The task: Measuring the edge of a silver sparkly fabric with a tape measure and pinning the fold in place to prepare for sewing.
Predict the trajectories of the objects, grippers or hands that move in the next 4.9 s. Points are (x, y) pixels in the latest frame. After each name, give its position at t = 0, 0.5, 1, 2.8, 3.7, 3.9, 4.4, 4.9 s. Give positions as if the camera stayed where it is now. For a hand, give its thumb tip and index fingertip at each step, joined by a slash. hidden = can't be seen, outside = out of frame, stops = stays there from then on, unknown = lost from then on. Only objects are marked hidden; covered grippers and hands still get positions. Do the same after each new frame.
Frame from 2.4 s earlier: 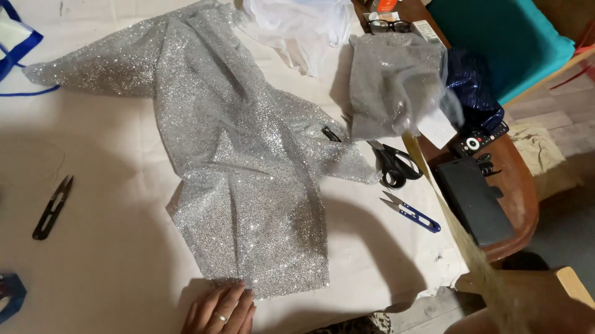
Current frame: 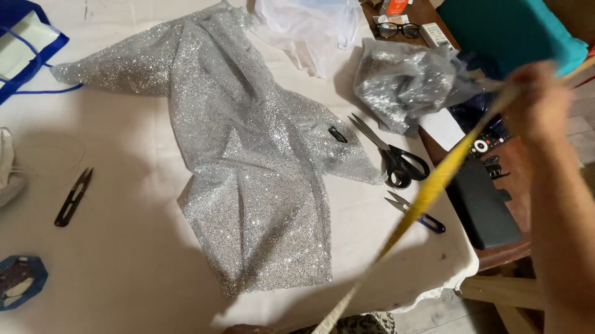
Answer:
yellow tape measure: (433, 187) (461, 207) (510, 241) (205, 303) (218, 313) (225, 309) (213, 319) (220, 313)
crumpled silver fabric bundle: (407, 82) hidden hidden (364, 113) (335, 123) stops

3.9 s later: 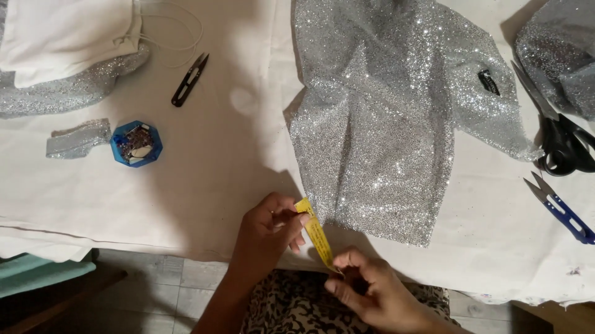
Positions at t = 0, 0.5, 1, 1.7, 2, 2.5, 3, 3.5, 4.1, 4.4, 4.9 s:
yellow tape measure: (318, 238) (307, 243) (313, 239) (326, 257) (326, 246) (313, 242) stops
left hand: (304, 220)/(300, 218) (301, 224)/(292, 224) (311, 221)/(304, 213) (300, 245)/(304, 249) (303, 229)/(308, 239) (306, 218)/(316, 217) (307, 218)/(308, 206) (310, 218)/(309, 205) (309, 217)/(305, 200) (311, 219)/(304, 201) (309, 219)/(311, 216)
right hand: (328, 288)/(328, 274) (326, 309)/(310, 283) (321, 283)/(313, 273) (328, 291)/(336, 284) (342, 281)/(345, 267) (320, 275)/(309, 268) (321, 274)/(305, 267) stops

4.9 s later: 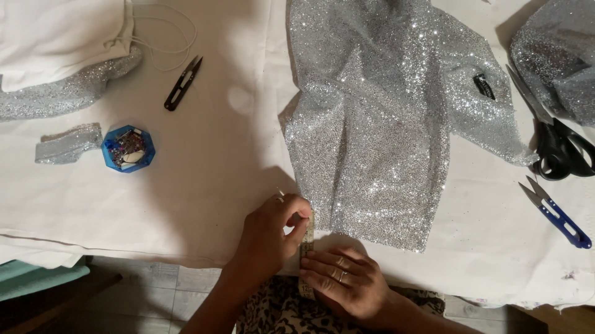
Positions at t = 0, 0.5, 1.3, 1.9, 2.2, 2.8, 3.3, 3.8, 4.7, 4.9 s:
left hand: (306, 222)/(307, 220) (306, 223)/(307, 219) (300, 221)/(303, 222) (290, 224)/(303, 221) (289, 224)/(302, 222) (291, 223)/(302, 222) (299, 224)/(301, 231) (300, 225)/(302, 227) stops

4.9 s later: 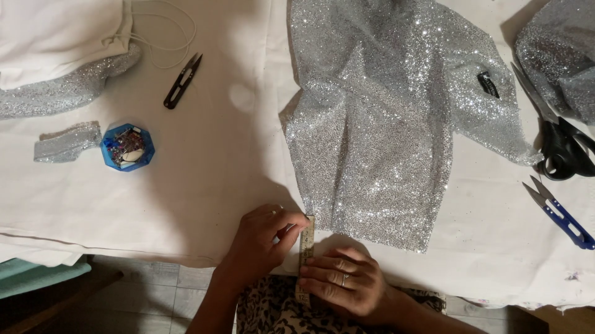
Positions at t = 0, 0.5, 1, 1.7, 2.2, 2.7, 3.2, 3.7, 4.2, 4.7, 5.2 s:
yellow tape measure: (306, 249) (306, 248) (306, 249) (302, 276) (293, 232) hidden hidden hidden (286, 263) (295, 271) (295, 272)
small sewing pin: hidden hidden hidden hidden hidden hidden hidden (90, 141) (195, 176) (299, 210) (295, 218)
left hand: (301, 224)/(303, 226) (299, 223)/(303, 226) (300, 225)/(304, 225) (315, 235)/(311, 233) (302, 244)/(296, 245) (300, 251)/(305, 241) (300, 242)/(305, 238) (298, 248)/(301, 244) (300, 256)/(297, 247) (300, 252)/(303, 242) (303, 251)/(302, 241)
right hand: (315, 286)/(299, 281) (313, 285)/(299, 281) (315, 285)/(299, 280) (311, 289)/(298, 284) (298, 262)/(270, 258) (112, 144)/(125, 148) (139, 148)/(138, 142) (85, 132)/(87, 132) (254, 154)/(258, 158) (317, 210)/(309, 210) (302, 218)/(291, 216)

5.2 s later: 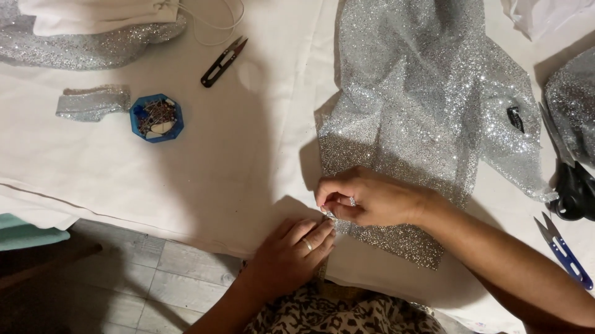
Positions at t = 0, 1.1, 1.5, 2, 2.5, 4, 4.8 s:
right hand: (332, 214)/(323, 210) (328, 215)/(318, 212) (321, 217)/(312, 216) (318, 219)/(312, 216) (318, 218)/(311, 216) (320, 218)/(315, 218) (319, 217)/(316, 218)

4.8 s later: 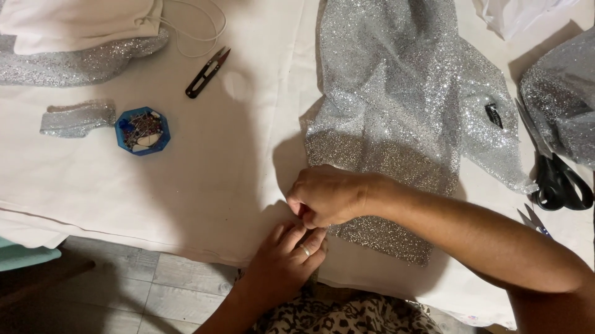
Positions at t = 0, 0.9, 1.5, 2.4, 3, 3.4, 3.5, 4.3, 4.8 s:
yellow tape measure: (313, 275) (314, 276) hidden hidden hidden hidden hidden (310, 255) (338, 274)
left hand: (313, 251)/(321, 245) (316, 252)/(317, 251) (314, 256)/(313, 252) (302, 250)/(306, 245) (307, 250)/(310, 250) (289, 247)/(297, 238) (288, 245)/(296, 238) (313, 236)/(305, 233) (335, 262)/(326, 261)
right hand: (306, 221)/(304, 222) (313, 220)/(308, 224) (315, 213)/(315, 213) (152, 126)/(167, 131) (142, 122)/(147, 129) (182, 108)/(155, 121) (224, 130)/(200, 135) (437, 279)/(441, 262) (424, 267)/(430, 247)

